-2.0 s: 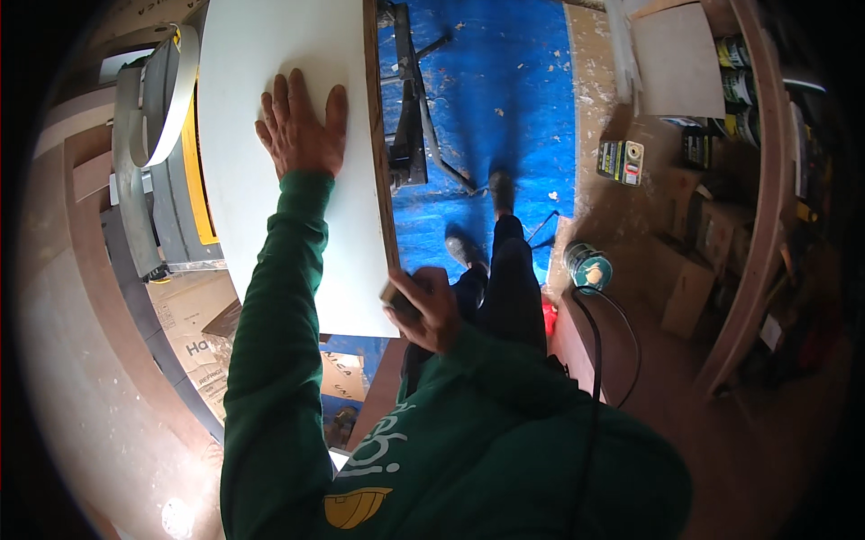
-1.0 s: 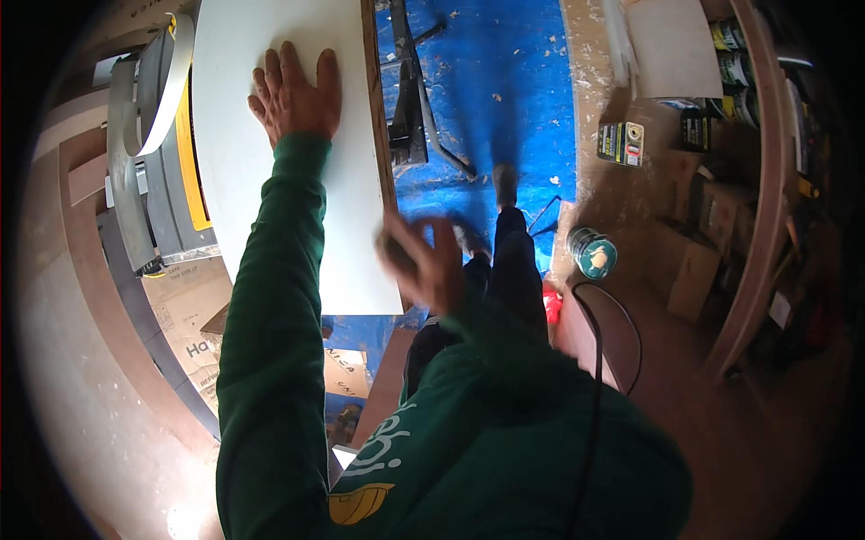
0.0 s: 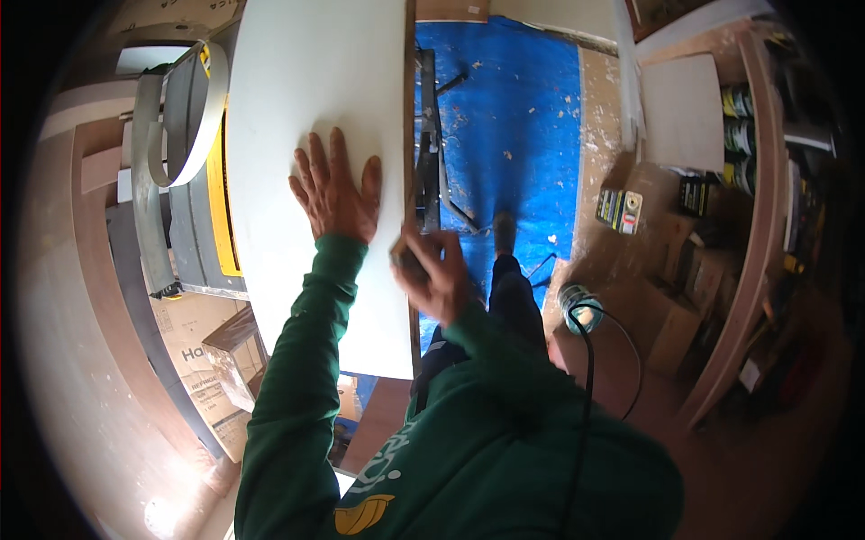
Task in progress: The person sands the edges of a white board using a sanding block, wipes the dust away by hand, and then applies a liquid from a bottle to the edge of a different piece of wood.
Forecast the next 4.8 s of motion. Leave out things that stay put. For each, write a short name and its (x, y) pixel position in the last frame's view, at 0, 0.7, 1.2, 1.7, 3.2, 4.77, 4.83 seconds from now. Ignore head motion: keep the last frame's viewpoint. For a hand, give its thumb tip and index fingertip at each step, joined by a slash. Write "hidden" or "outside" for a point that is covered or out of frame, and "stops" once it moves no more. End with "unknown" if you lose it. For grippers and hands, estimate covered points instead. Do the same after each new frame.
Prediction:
dark wooden sanding block: (409, 263) (408, 28) (406, 56) (417, 131) outside (675, 149) (677, 144)
left hand: (373, 161)/(330, 133) (386, 181)/(351, 154) (387, 190)/(356, 163) (386, 185)/(352, 160) (390, 167)/(355, 138) outside outside
right hand: (398, 267)/(406, 230) (388, 28)/(406, 8) (387, 61)/(402, 26) (400, 134)/(415, 94) (408, 16)/outside (664, 107)/(669, 103) (667, 104)/(672, 101)

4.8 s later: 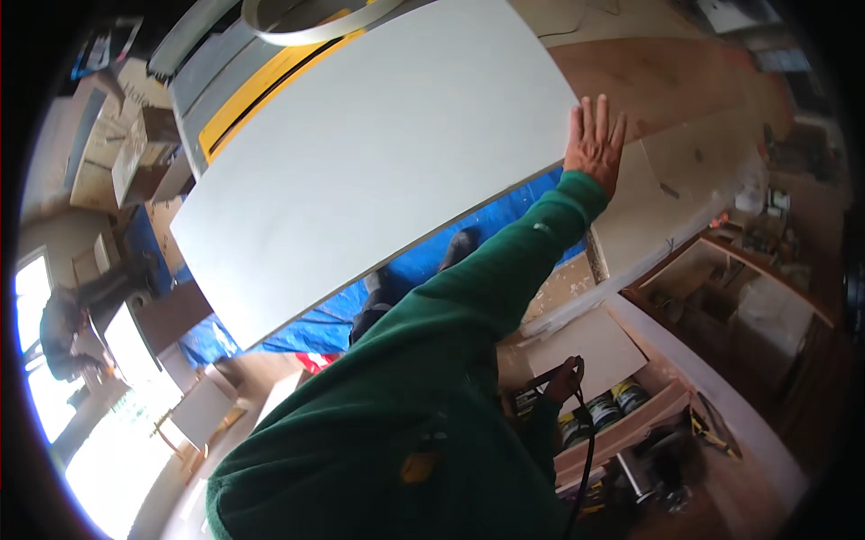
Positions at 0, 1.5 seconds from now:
left hand: (606, 154)/(610, 117) (284, 206)/(262, 175)
right hand: (571, 356)/(578, 356) (445, 206)/(484, 197)

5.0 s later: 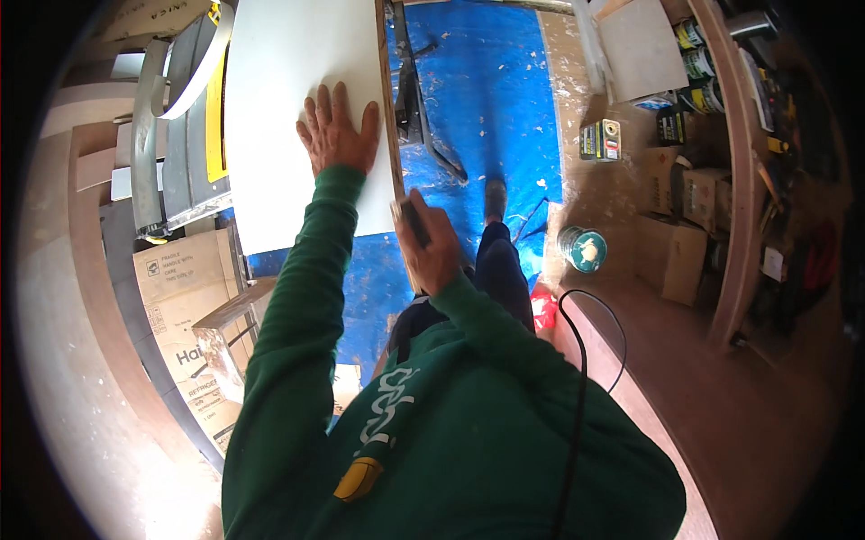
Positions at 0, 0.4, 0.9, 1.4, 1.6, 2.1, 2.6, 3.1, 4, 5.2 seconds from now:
dark wooden sanding block: (411, 227) (414, 217) (410, 144) (407, 191) (409, 145) (409, 167) (410, 199) (419, 131) (414, 186) (401, 68)
right hand: (400, 221)/(415, 189) (400, 204)/(414, 177) (395, 158)/(413, 133) (398, 183)/(416, 156) (392, 161)/(411, 135) (398, 165)/(417, 138) (401, 190)/(419, 163) (404, 149)/(423, 121) (400, 177)/(419, 151) (387, 69)/(404, 48)

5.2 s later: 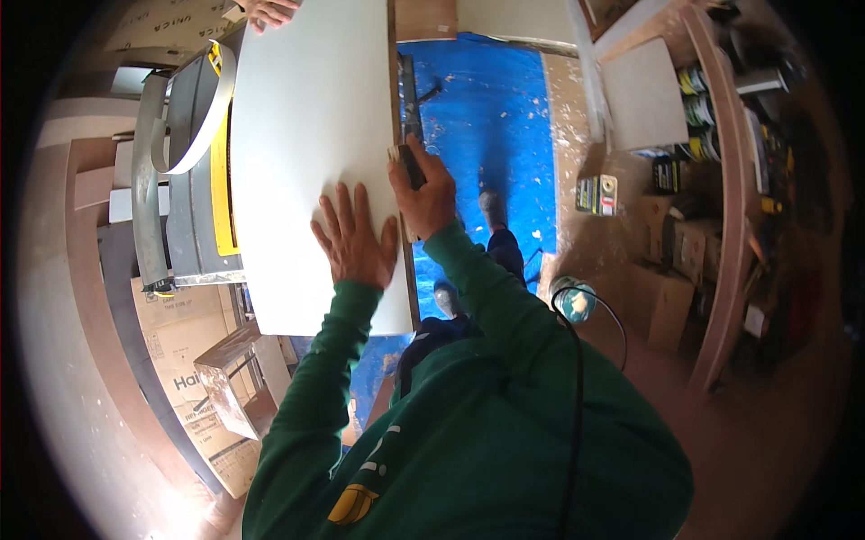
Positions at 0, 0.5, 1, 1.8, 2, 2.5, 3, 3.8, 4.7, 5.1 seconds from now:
dark wooden sanding block: (408, 167) outside (402, 108) (677, 208) (746, 216) hidden hidden hidden hidden hidden
left hand: (388, 224)/(355, 190) (405, 254)/(359, 226) (373, 241)/(352, 213) (365, 281)/(342, 260) (362, 283)/(334, 269) (362, 215)/(328, 195) outside (429, 177)/(370, 180) (447, 308)/(434, 288) (429, 297)/(416, 291)
right hand: (394, 169)/(412, 142) outside (382, 106)/(401, 86) (692, 201)/(692, 221) (747, 210)/(745, 218) (620, 147)/(618, 154) (606, 128)/(605, 137) (506, 7)/(509, 12) (438, 13)/(435, 29) (407, 8)/(407, 16)

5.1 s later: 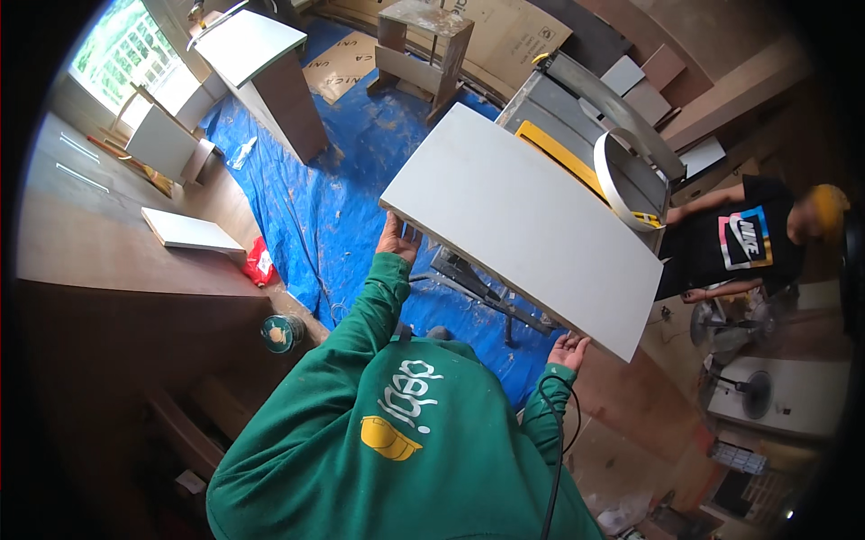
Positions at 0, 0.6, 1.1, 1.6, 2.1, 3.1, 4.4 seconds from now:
left hand: (388, 213)/(396, 208) (410, 228)/(415, 224) (473, 266)/(476, 266) (401, 318)/(399, 316) (289, 351)/(291, 354) (285, 305)/(285, 303) (302, 295)/(301, 294)
right hand: (590, 340)/(584, 337) (577, 333)/(575, 330) (556, 318)/(554, 315) (536, 298)/(532, 295) (579, 320)/(572, 319) (549, 310)/(547, 312) (552, 315)/(549, 314)

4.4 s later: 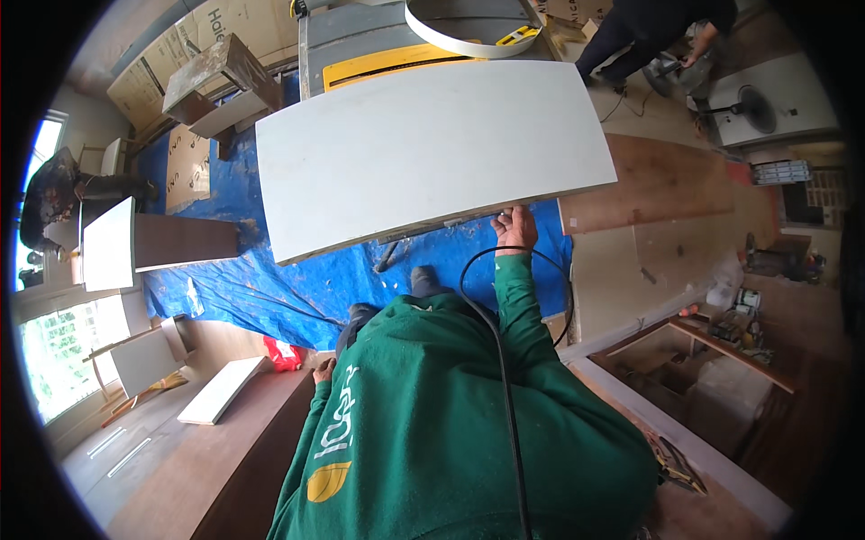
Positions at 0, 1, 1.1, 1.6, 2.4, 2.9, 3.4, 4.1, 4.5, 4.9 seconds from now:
left hand: (335, 356)/(334, 355) (354, 365)/(350, 360) (353, 364)/(349, 359) (327, 373)/(330, 374) (285, 364)/(288, 364) (226, 346)/(230, 345) (189, 322)/(192, 322) (180, 345)/(184, 345) (173, 336)/(178, 336) (164, 334)/(168, 335)
right hand: (521, 208)/(518, 206) (424, 306)/(425, 297) (420, 311)/(421, 300) (314, 485)/(226, 457) (125, 284)/(124, 280) (224, 237)/(229, 236) (251, 225)/(257, 223) (218, 290)/(227, 288) (216, 289)/(224, 287) (189, 303)/(195, 301)

